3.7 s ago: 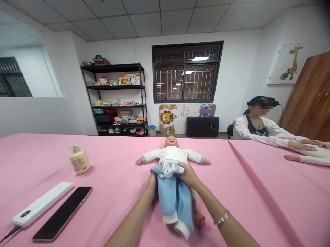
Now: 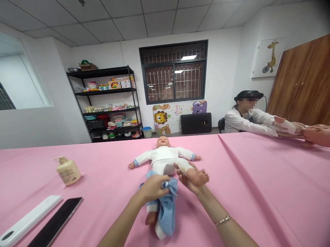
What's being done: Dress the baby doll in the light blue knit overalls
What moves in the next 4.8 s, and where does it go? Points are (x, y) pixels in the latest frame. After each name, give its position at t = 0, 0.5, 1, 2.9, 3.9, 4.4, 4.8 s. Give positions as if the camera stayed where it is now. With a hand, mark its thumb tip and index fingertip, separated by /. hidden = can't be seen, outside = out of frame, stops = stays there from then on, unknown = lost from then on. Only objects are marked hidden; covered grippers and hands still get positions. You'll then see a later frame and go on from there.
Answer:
light blue knit overalls: (163, 204) (167, 211) (164, 188) (166, 194) (168, 193) (168, 191) (170, 197)
baby doll in white top with blue cuffs: (165, 160) (164, 159) (164, 158) (164, 165) (166, 171) (165, 170) (167, 174)
left hand: (168, 189)/(171, 189) (172, 191)/(177, 189) (165, 163)/(166, 162) (156, 174)/(157, 175) (145, 175)/(149, 172) (151, 170)/(152, 171) (152, 171)/(156, 171)

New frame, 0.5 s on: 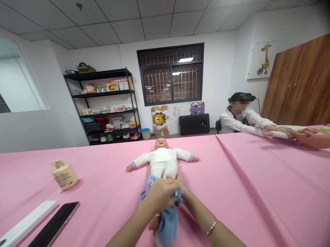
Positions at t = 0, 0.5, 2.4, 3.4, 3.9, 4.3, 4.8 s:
light blue knit overalls: (166, 213) (163, 190) (165, 196) (167, 195) (167, 192) (169, 199) (166, 198)
baby doll in white top with blue cuffs: (163, 160) (162, 160) (163, 166) (165, 172) (164, 172) (166, 176) (164, 175)
left hand: (171, 193)/(176, 191) (163, 165)/(165, 163) (154, 176)/(156, 176) (144, 177)/(148, 174) (149, 172)/(151, 173) (150, 173)/(155, 173) (148, 170)/(148, 174)

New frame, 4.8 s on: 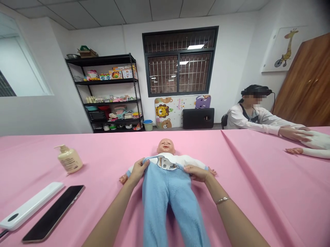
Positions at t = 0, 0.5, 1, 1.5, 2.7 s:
light blue knit overalls: (168, 189) (170, 188) (168, 189) (168, 189) (171, 182)
left hand: (151, 161)/(151, 164) (155, 165)/(153, 162) (153, 167)/(153, 162) (151, 172)/(151, 172) (155, 176)/(158, 167)
right hand: (183, 171)/(188, 174) (180, 171)/(177, 164) (179, 173)/(182, 172) (185, 178)/(188, 176) (180, 166)/(177, 164)

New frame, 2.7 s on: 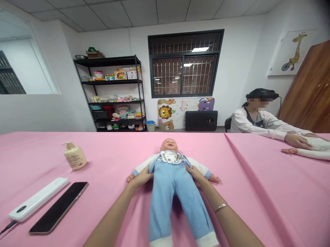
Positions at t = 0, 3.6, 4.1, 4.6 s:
light blue knit overalls: (173, 183) (170, 188) (168, 185) (157, 193)
baby doll in white top with blue cuffs: (171, 166) (167, 169) (168, 170) (157, 176)
left hand: (157, 175)/(160, 167) (152, 166)/(151, 159) (136, 158)/(136, 157) (123, 156)/(127, 161)
right hand: (182, 167)/(179, 165) (147, 161)/(152, 163) (155, 154)/(156, 157) (145, 155)/(143, 152)

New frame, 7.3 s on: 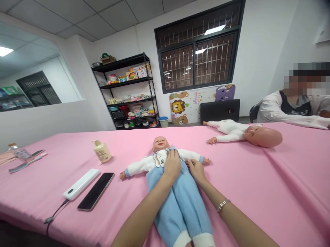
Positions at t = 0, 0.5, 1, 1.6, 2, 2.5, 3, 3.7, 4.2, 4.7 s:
light blue knit overalls: (177, 189) (178, 189) (177, 190) (177, 191) (177, 192) (176, 197) (176, 193) (172, 178) (172, 179) (175, 178)
left hand: (177, 158)/(179, 153) (180, 161)/(188, 155) (178, 157)/(181, 151) (183, 160)/(184, 153) (187, 165)/(180, 150) (190, 173)/(193, 170) (179, 157)/(178, 151) (161, 156)/(158, 163) (158, 160)/(160, 166) (157, 162)/(158, 165)

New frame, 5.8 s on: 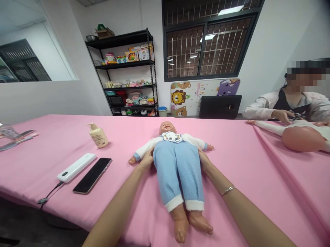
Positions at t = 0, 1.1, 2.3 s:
left hand: (160, 158)/(162, 147) (153, 149)/(153, 146) (159, 149)/(161, 147)
right hand: (190, 147)/(187, 146) (175, 200)/(175, 204) (192, 149)/(191, 145)

